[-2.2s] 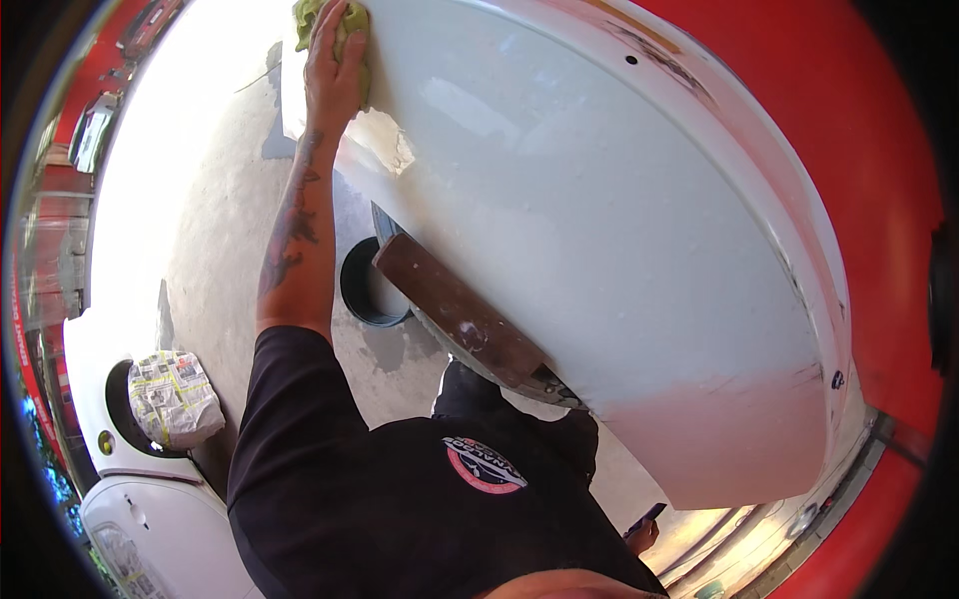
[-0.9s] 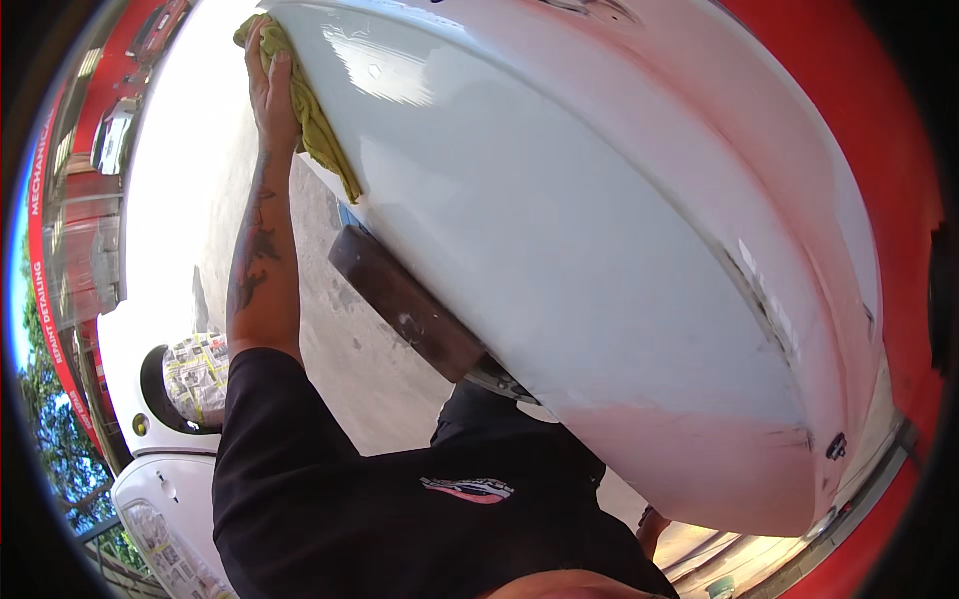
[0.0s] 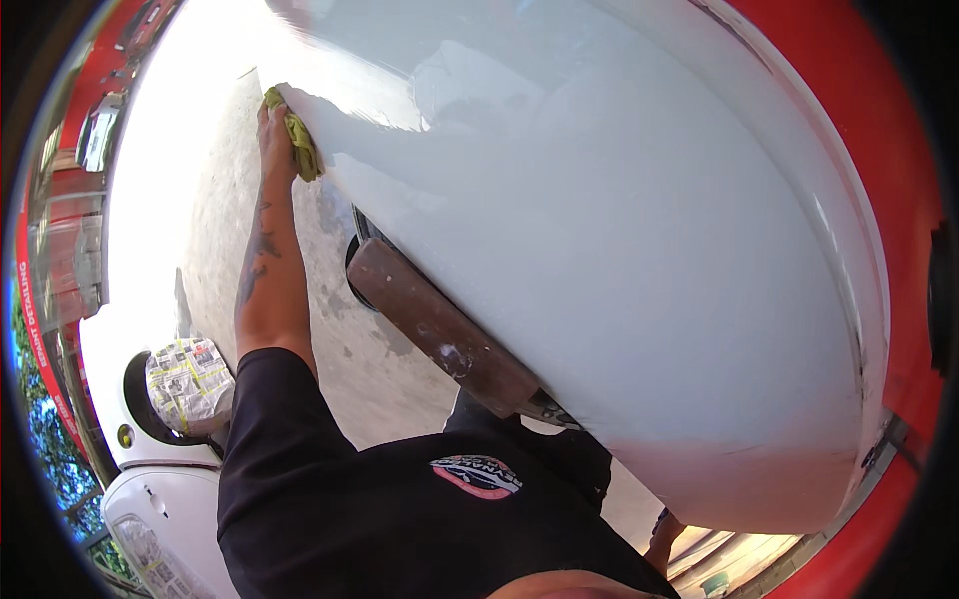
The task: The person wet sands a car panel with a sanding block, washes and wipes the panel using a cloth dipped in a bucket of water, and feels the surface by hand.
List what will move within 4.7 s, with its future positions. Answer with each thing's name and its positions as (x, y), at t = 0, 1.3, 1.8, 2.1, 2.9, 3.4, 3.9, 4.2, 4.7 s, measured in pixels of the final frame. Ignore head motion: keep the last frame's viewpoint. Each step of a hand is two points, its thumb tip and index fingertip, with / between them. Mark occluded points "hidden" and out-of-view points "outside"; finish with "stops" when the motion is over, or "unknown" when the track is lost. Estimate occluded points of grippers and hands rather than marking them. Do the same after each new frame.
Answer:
yellow-green cloth: (297, 138) (555, 508) (499, 498) (476, 494) (527, 513) (623, 539) (665, 517) (666, 508) (665, 506)
dark sanding block with sandpaper: hidden hidden hidden (651, 485) (755, 445) (807, 365) (849, 344) (842, 344) (829, 345)
left hand: (283, 103)/(279, 93) (516, 536)/(542, 505) (473, 511)/(487, 481) (452, 506)/(464, 478) (511, 523)/(510, 504) (612, 548)/(604, 538) (658, 525)/(649, 517) (660, 514)/(652, 506) (663, 512)/(654, 506)
right hand: (685, 496)/(680, 496) (690, 463)/(692, 454) (684, 454)/(686, 447) (666, 464)/(668, 458) (753, 440)/(760, 431) (803, 366)/(804, 347) (843, 347)/(841, 326) (829, 367)/(827, 347) (822, 363)/(822, 353)

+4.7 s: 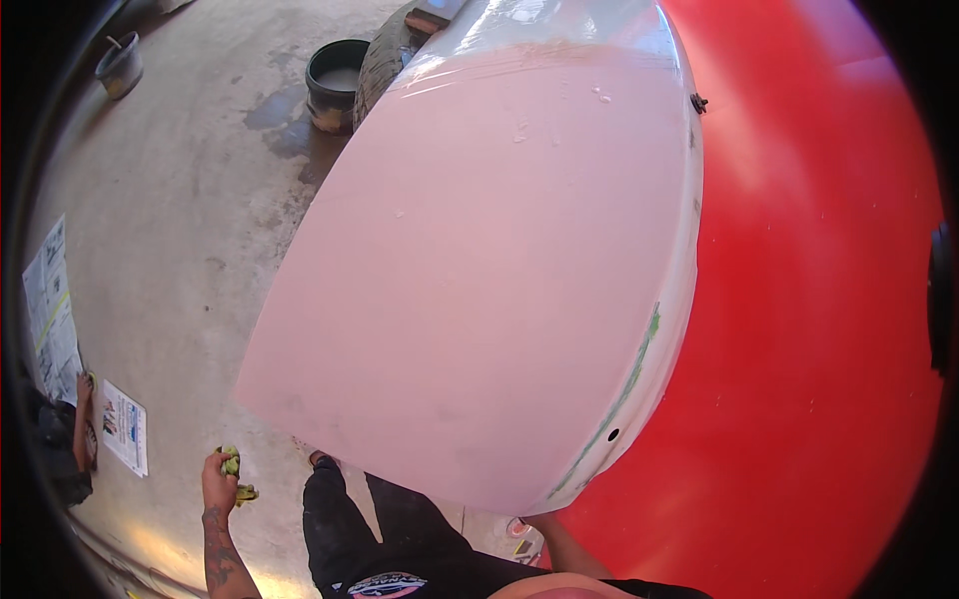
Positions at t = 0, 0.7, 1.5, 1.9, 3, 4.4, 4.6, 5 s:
yellow-green cloth: (235, 475) (237, 475) (241, 479) (233, 479) (206, 520) outside outside outside
dark sanding block with sandpaper: (524, 491) (505, 470) (503, 455) (495, 444) (315, 372) outside outside outside
left hand: (228, 480)/(226, 459) (224, 477)/(222, 455) (228, 478)/(225, 457) (220, 480)/(216, 458) (191, 509)/(185, 495) outside outside outside
right hand: (508, 497)/(511, 491) (504, 477)/(508, 459) (504, 462)/(507, 444) (493, 451)/(498, 433) (318, 376)/(314, 353) outside outside outside

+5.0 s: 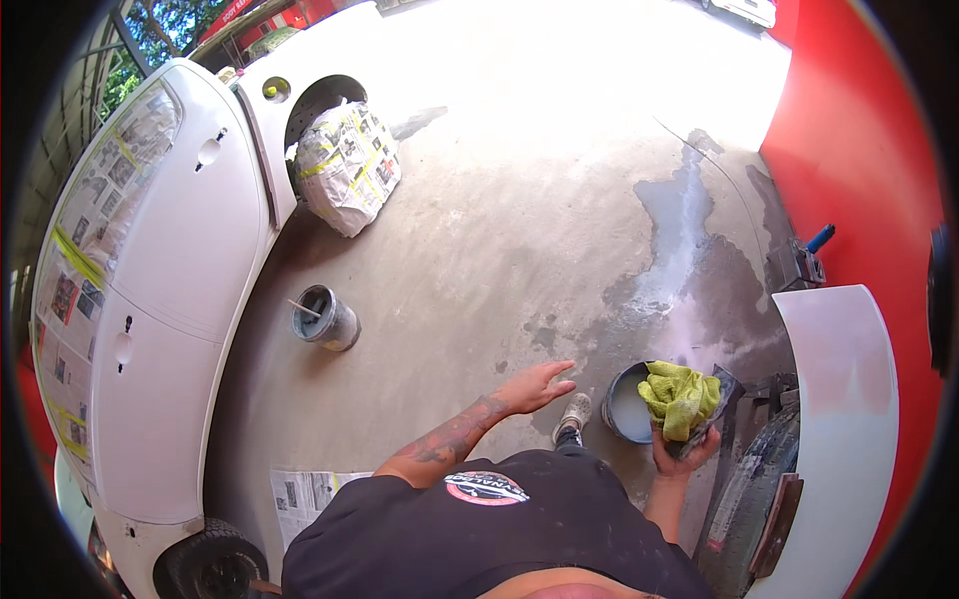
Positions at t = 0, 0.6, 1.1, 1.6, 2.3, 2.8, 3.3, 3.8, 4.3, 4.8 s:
yellow-green cloth: (679, 397) (719, 301) (742, 331) (808, 509) (787, 531) (789, 531) (787, 533) (787, 532) (786, 529) (789, 522)
dark sanding block with sandpaper: (710, 415) (738, 317) (743, 351) (808, 525) (802, 528) (799, 528) (800, 528) (797, 530) (795, 533) (790, 538)
left hand: (567, 390)/(567, 364) (454, 358)/(442, 367) (602, 142)/(598, 140) (802, 218)/(823, 226) (843, 364)/(866, 389) (850, 422)/(870, 447) (855, 446)/(877, 464) (858, 407)/(880, 423) unknown
right hand: (717, 427)/(699, 392) (744, 319)/(734, 305) (745, 354)/(750, 354) (812, 510)/(803, 529) (803, 512)/(793, 537) (800, 511)/(792, 536) (801, 511)/(792, 536) (799, 511)/(790, 538) (796, 515)/(786, 541) (792, 520)/(780, 546)

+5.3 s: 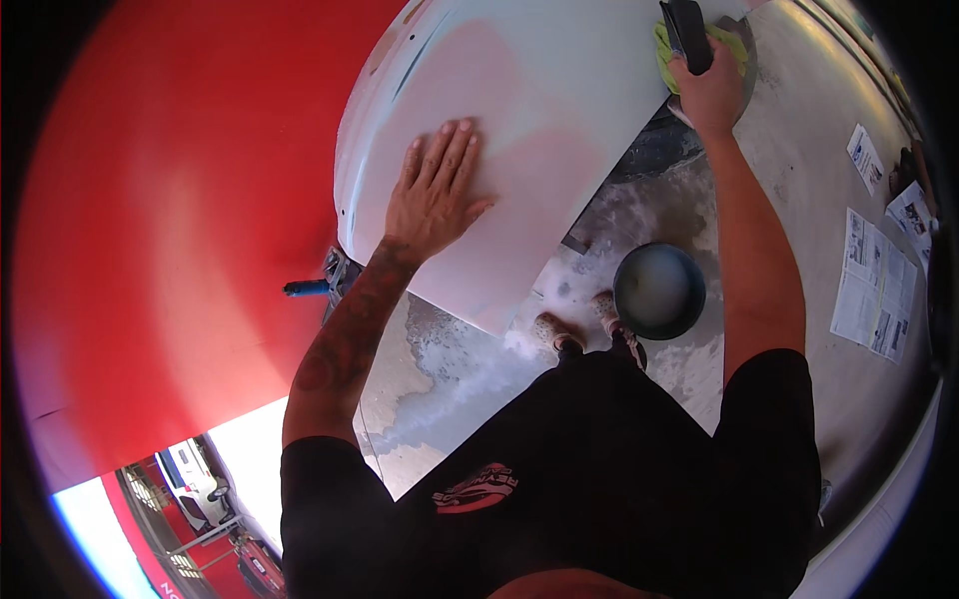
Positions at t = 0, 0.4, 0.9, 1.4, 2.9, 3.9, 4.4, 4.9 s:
yellow-green cloth: (692, 48) (669, 58) (665, 65) (669, 53) (691, 57) (815, 300) (652, 483) (647, 484)
dark sanding block with sandpaper: (688, 34) (693, 62) (691, 69) (693, 57) (697, 40) (839, 322) (661, 497) (655, 501)
left hand: (489, 199)/(472, 136) (624, 95)/(623, 31) (560, 205)/(559, 146) (522, 66)/outside (448, 228)/(413, 176) (617, 102)/(624, 40) (593, 150)/(598, 95) (551, 219)/(556, 167)
right hand: (675, 54)/(703, 37) (679, 57)/(709, 40) (678, 57)/(711, 40) (680, 58)/(712, 42) (682, 58)/(708, 43) (835, 328)/(842, 299) (666, 500)/(668, 486) (658, 506)/(662, 490)

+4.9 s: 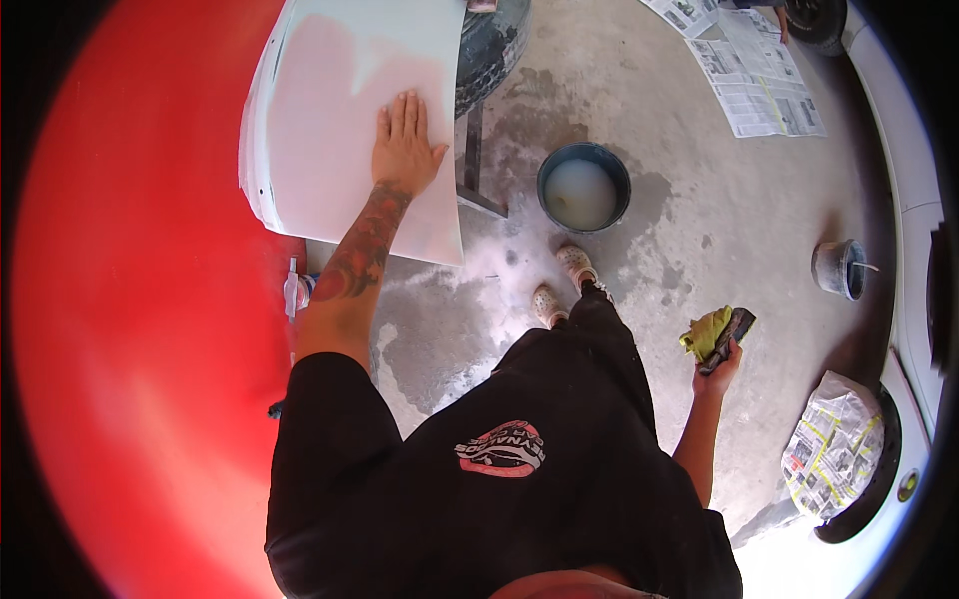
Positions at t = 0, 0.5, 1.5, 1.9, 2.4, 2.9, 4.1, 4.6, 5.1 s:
left hand: (441, 143)/(419, 99) (451, 239)/(429, 196) (410, 50)/(383, 13) (409, 38)/(383, 5) unknown

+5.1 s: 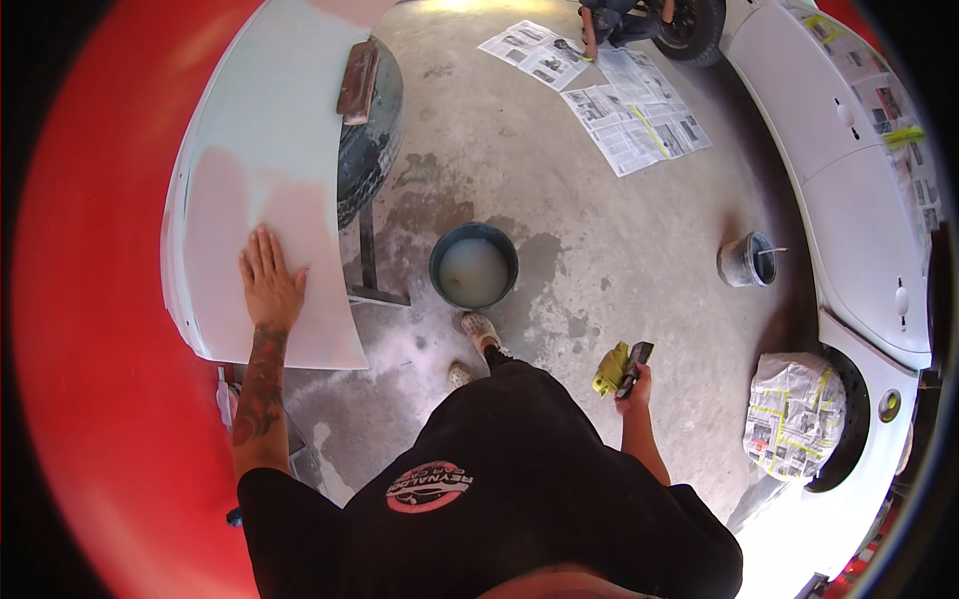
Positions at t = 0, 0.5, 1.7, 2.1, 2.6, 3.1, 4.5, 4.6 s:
yellow-green cloth: (610, 368) (612, 379) (624, 387) (622, 395) (622, 375) (622, 376) (451, 349) (471, 332)
dark sanding block with sandpaper: (634, 368) (633, 374) (644, 387) (643, 394) (642, 372) (642, 370) (507, 322) (526, 300)
left hand: (302, 267)/(268, 231) (313, 303)/(280, 270) (288, 201)/(252, 173) (302, 241)/(269, 210) (316, 281)/(282, 250) unknown
right hand: (641, 360)/(627, 360) (639, 365)/(625, 365) (649, 381)/(638, 381) (649, 383)/(639, 382) (648, 364)/(639, 365) (647, 360)/(636, 360) (513, 328)/(493, 318) (531, 307)/(514, 292)

